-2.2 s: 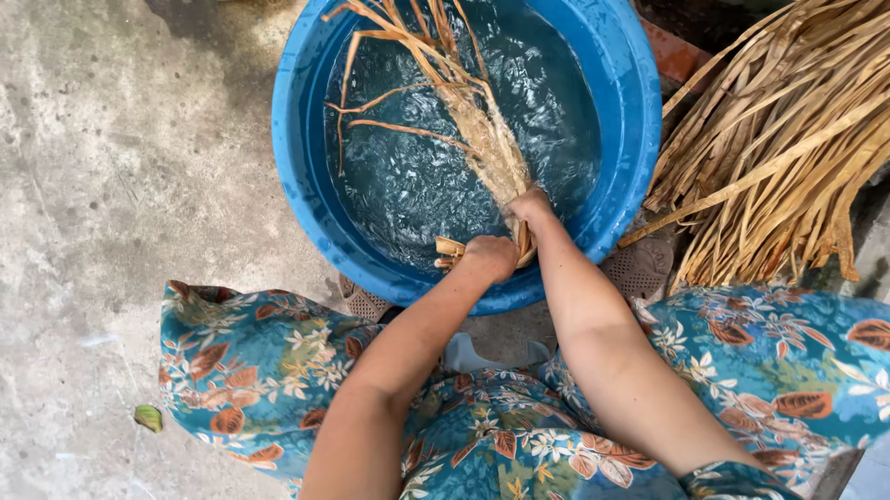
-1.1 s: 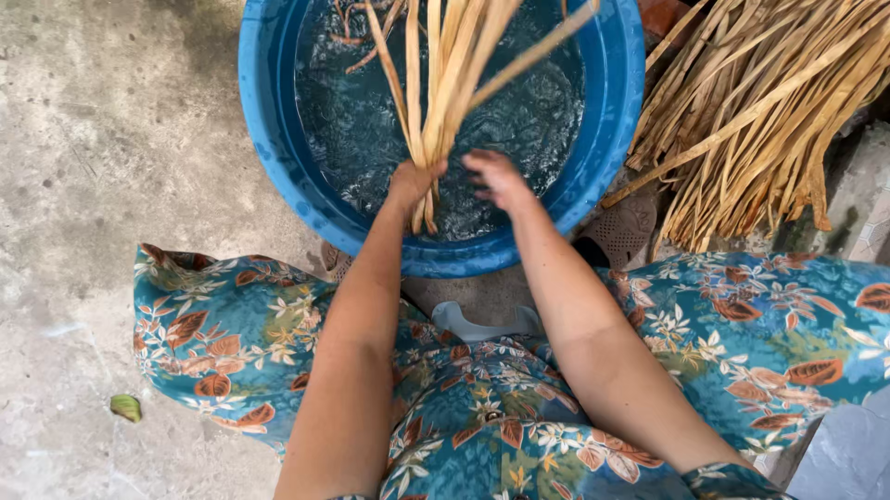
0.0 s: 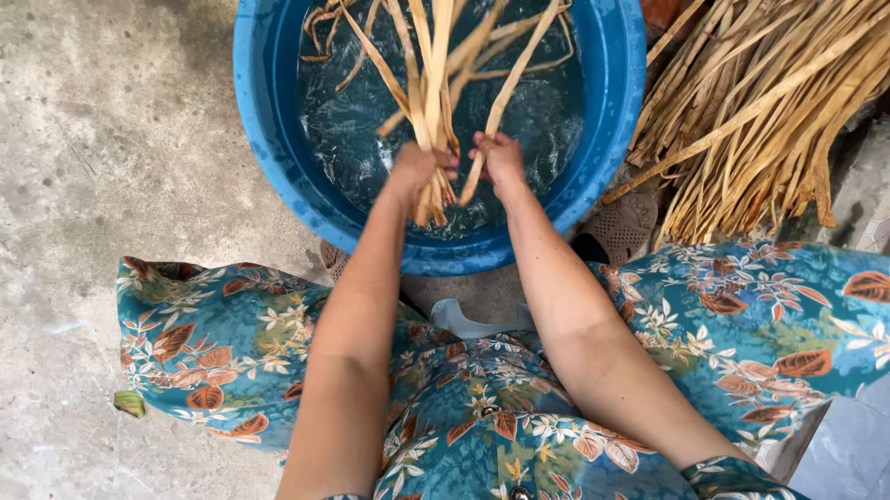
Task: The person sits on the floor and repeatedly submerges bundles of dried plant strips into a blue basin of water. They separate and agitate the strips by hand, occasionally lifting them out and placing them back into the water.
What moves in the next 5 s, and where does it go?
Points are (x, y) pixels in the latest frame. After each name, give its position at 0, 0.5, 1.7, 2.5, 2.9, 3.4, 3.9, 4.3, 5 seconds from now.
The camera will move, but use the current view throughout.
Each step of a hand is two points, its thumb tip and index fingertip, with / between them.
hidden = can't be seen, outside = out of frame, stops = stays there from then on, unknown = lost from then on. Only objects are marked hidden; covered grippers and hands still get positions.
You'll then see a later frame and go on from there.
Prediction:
bundle of dried plant strips: (428, 83) (206, 54) (370, 81) (406, 148) stops
dried plant strip: (512, 81) (528, 42) (512, 59) (505, 86) (524, 95) (445, 128) (514, 102) (510, 122) (500, 129)
left hand: (454, 155)/(455, 154) outside (380, 149)/(345, 149) (430, 186)/(420, 191) (369, 236)/(368, 235) (147, 189)/(151, 178) (382, 196)/(372, 206) (401, 218)/(389, 198) (357, 213)/(348, 180)
right hand: (470, 124)/(468, 133) (532, 105)/(528, 109) (522, 136)/(521, 146) (502, 99)/(484, 108) (526, 92)/(505, 95) (687, 64)/(665, 64) (444, 130)/(426, 133) (555, 78)/(535, 88) (598, 75)/(575, 77)

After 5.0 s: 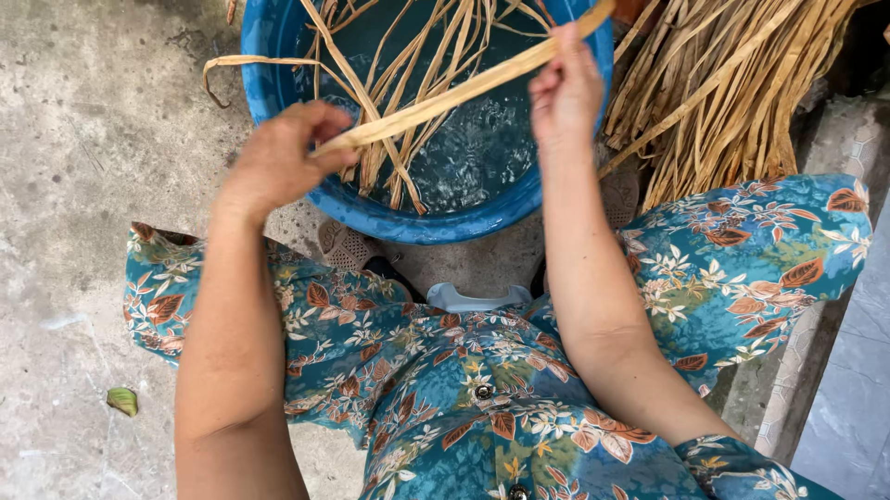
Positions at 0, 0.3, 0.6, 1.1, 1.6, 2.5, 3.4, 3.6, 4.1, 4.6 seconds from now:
dried plant strip: (487, 79) (474, 57) (473, 80) (475, 74) (460, 65) (480, 56) (493, 58) (484, 53) (497, 90) (463, 69)
left hand: (357, 158)/(348, 129) (416, 129)/(410, 128) (319, 148)/(325, 153) (383, 145)/(377, 160) (394, 138)/(393, 150) (382, 131)/(383, 143) (432, 138)/(437, 151) (420, 139)/(419, 153) (381, 165)/(392, 160) (349, 135)/(359, 134)
right hand: (573, 30)/(553, 36) (453, 86)/(444, 91) (623, 23)/(601, 23) (468, 77)/(454, 83) (447, 91)/(440, 97) (553, 33)/(539, 29) (475, 64)/(460, 84) (436, 94)/(429, 113) (546, 51)/(521, 51) (604, 42)/(568, 49)

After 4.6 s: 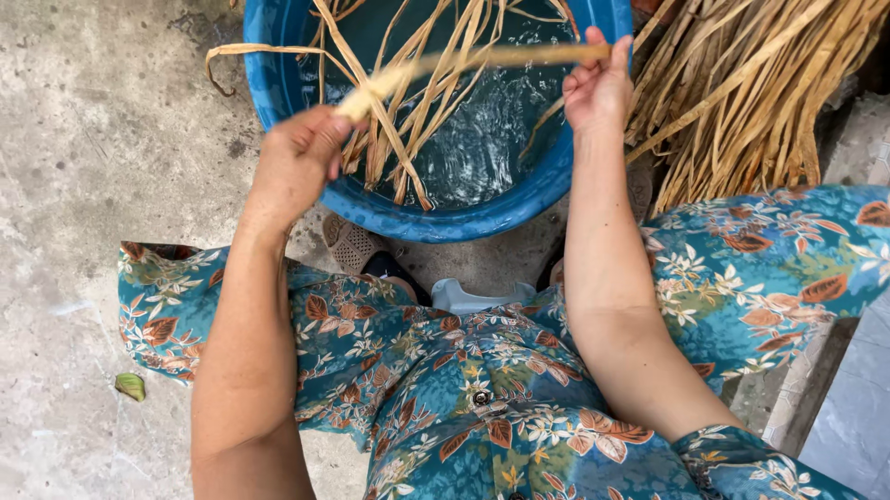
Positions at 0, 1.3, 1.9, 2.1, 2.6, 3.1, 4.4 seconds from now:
dried plant strip: (473, 58) (474, 42) (498, 18) (533, 31) (630, 41) (573, 28) (560, 31)
dried plant strip: hidden hidden (467, 56) (489, 88) (497, 113) (476, 99) (223, 43)
left hand: (350, 128)/(362, 127) (409, 154)/(379, 137) (468, 132)/(470, 147) (462, 130)/(461, 146) (379, 177)/(388, 179) (385, 154)/(377, 178) (227, 108)/(238, 93)
right hand: (624, 30)/(585, 37) (465, 142)/(457, 142) (475, 104)/(465, 100) (490, 82)/(489, 81) (603, 52)/(579, 57) (532, 55)/(524, 59) (570, 44)/(538, 43)

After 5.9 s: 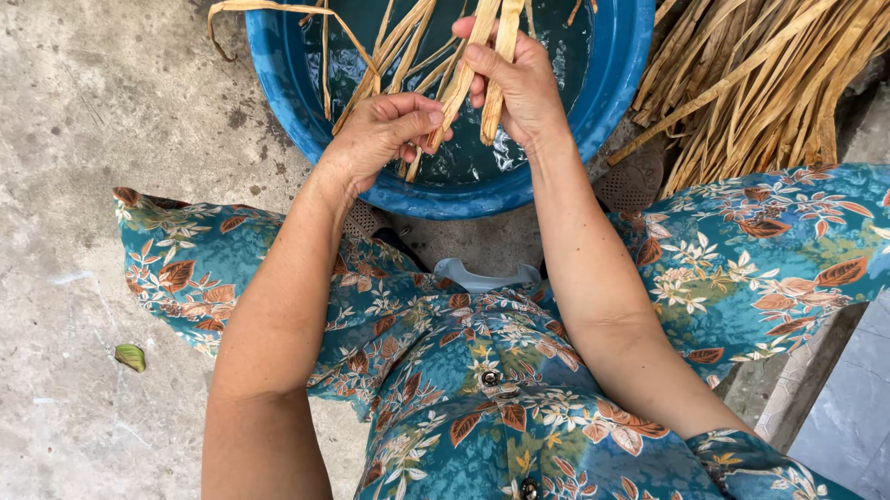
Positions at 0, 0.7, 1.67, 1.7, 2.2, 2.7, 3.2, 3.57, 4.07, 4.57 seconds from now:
dried plant strip: (509, 28) (491, 27) (488, 27) (483, 28) (539, 14) (485, 28) (435, 60) (464, 28) (534, 21) (660, 10)
dried plant strip: (481, 28) (469, 25) (461, 24) (455, 26) (552, 24) (512, 25) (482, 68) (516, 45) hidden hidden
left hand: (437, 117)/(444, 116) (435, 107)/(441, 101) (437, 105)/(433, 104) (433, 106)/(429, 105) (462, 160)/(454, 156) (460, 166)/(452, 144) (433, 159)/(423, 139) (440, 156)/(430, 142) (408, 116)/(388, 93) (412, 111)/(398, 106)
right hand: (469, 50)/(460, 28) (448, 67)/(444, 31) (452, 58)/(443, 39) (446, 64)/(438, 45) (522, 28)/(506, 31) (480, 73)/(473, 79) (451, 153)/(442, 146) (485, 110)/(495, 116) unknown

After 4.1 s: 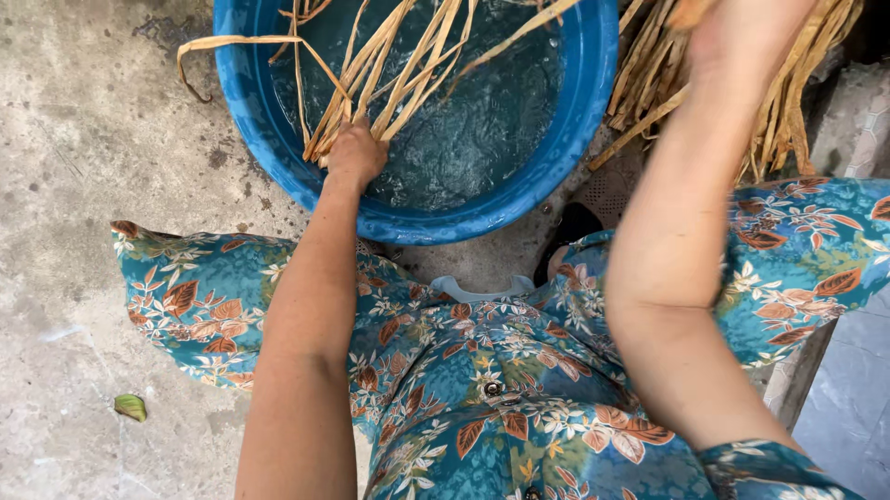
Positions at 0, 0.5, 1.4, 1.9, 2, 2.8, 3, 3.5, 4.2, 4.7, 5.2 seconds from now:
dried plant strip: (501, 44) (623, 32) hidden hidden hidden hidden hidden hidden hidden hidden hidden
dried plant strip: hidden hidden (566, 65) (526, 5) outside hidden (570, 37) hidden (509, 22) (562, 18) (569, 11)
pair of dried plant strips: hidden hidden hidden hidden hidden hidden hidden hidden hidden (445, 76) (448, 32)
left hand: (386, 142)/(365, 122) (390, 137)/(375, 133) (480, 159)/(473, 175) (271, 117)/(289, 139) (289, 117)/(310, 128) (419, 117)/(429, 114) (452, 140)/(458, 151) (423, 153)/(433, 130) (488, 181)/(478, 156) (426, 170)/(411, 148) (410, 91)/(413, 84)

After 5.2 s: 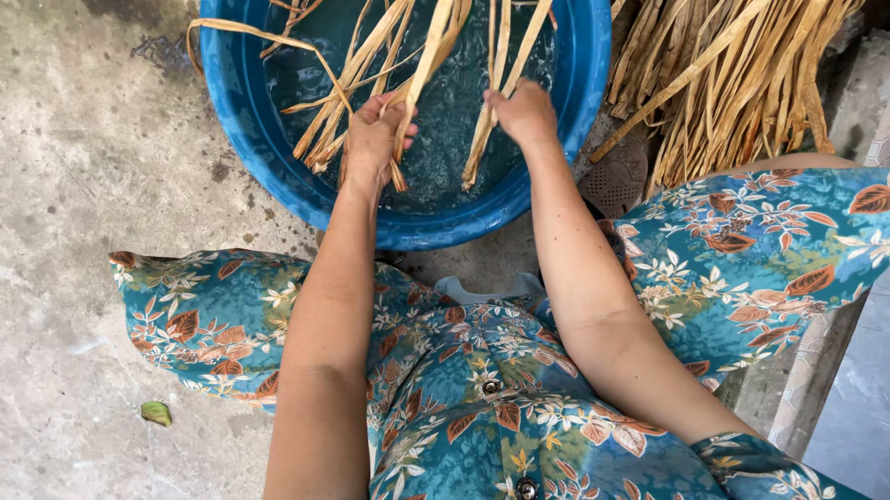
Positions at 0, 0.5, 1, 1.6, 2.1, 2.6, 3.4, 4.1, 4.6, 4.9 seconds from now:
dried plant strip: (526, 49) (507, 24) stops
pair of dried plant strips: (435, 42) (460, 57) (392, 80) (413, 93) (391, 60) (506, 94) outside (505, 45) (455, 63) (471, 73)
left hand: (401, 103)/(404, 95) (438, 143)/(444, 145) (295, 164)/(307, 151) (225, 148)/(244, 152) (348, 120)/(360, 100) (424, 145)/(420, 162) (451, 114)/(455, 109) (424, 118)/(435, 125) (349, 158)/(360, 147) (355, 169)/(364, 167)
right hand: (487, 93)/(506, 96) (441, 88)/(439, 107) (561, 15)/(528, 19) outside outside (595, 2)/(571, 9) (491, 1)/(492, 25) outside outside/(532, 5) (531, 28)/(520, 32)

